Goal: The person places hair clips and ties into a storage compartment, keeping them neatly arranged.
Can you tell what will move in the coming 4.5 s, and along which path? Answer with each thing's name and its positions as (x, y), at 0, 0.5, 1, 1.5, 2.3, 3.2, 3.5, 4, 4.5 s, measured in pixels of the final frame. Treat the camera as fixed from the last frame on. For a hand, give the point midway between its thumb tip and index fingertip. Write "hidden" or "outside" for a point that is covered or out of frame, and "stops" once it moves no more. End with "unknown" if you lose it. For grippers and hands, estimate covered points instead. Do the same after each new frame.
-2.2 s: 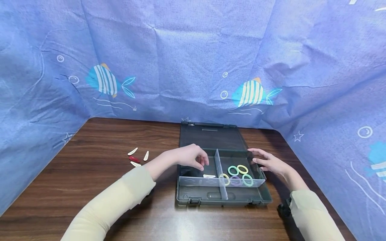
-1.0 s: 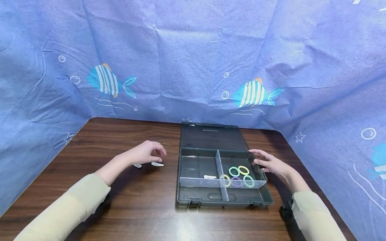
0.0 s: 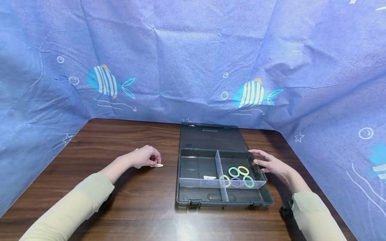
white hair clip: (158, 165) (159, 164) (164, 159) (173, 152) (197, 156) (212, 166) (211, 170) stops
left hand: (157, 167) (158, 165) (164, 160) (174, 153) (198, 156) (214, 167) (212, 172) stops

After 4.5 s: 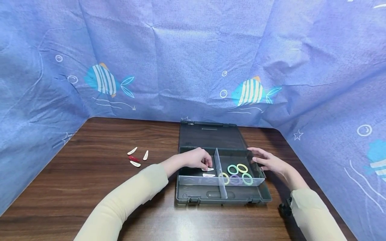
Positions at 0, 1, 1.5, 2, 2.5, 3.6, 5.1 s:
white hair clip: (135, 163) (135, 163) (135, 163) (135, 163) (135, 163) (136, 164) (145, 155)
left hand: (210, 170) (198, 164) (183, 161) (162, 158) (146, 155) (136, 167) (144, 156)

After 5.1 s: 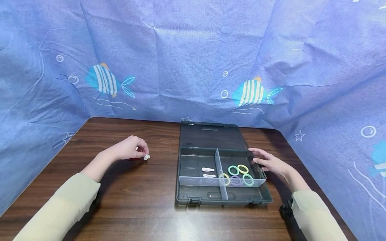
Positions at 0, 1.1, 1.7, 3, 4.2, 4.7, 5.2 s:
white hair clip: (146, 155) (171, 142) (190, 144) (207, 162) stops
left hand: (145, 156) (171, 143) (190, 145) (209, 163) (209, 163) (203, 160) (193, 158)

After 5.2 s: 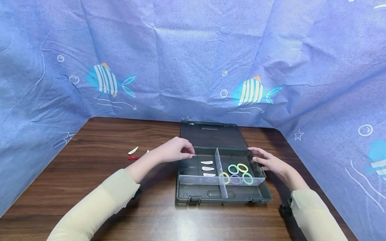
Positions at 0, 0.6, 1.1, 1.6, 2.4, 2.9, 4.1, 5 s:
red hair clip: (134, 158) (134, 158) (134, 158) (134, 158) (136, 158) (137, 158) (141, 151) (159, 142)
left hand: (193, 157) (169, 149) (150, 149) (140, 154) (135, 159) (134, 160) (140, 152) (159, 143)

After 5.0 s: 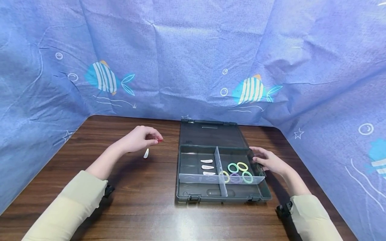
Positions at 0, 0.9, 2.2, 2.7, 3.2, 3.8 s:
red hair clip: (159, 141) (188, 147) (190, 172) stops
left hand: (159, 142) (189, 148) (192, 173) (192, 174) (190, 164) (168, 153)

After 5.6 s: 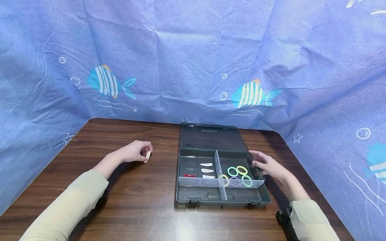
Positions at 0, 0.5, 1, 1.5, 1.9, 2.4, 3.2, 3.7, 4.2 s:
white hair clip: (148, 156) (148, 157) (153, 152) (162, 150) (173, 151) (189, 155) (191, 168) stops
left hand: (147, 157) (152, 157) (157, 151) (167, 149) (178, 151) (194, 156) (195, 170) stops

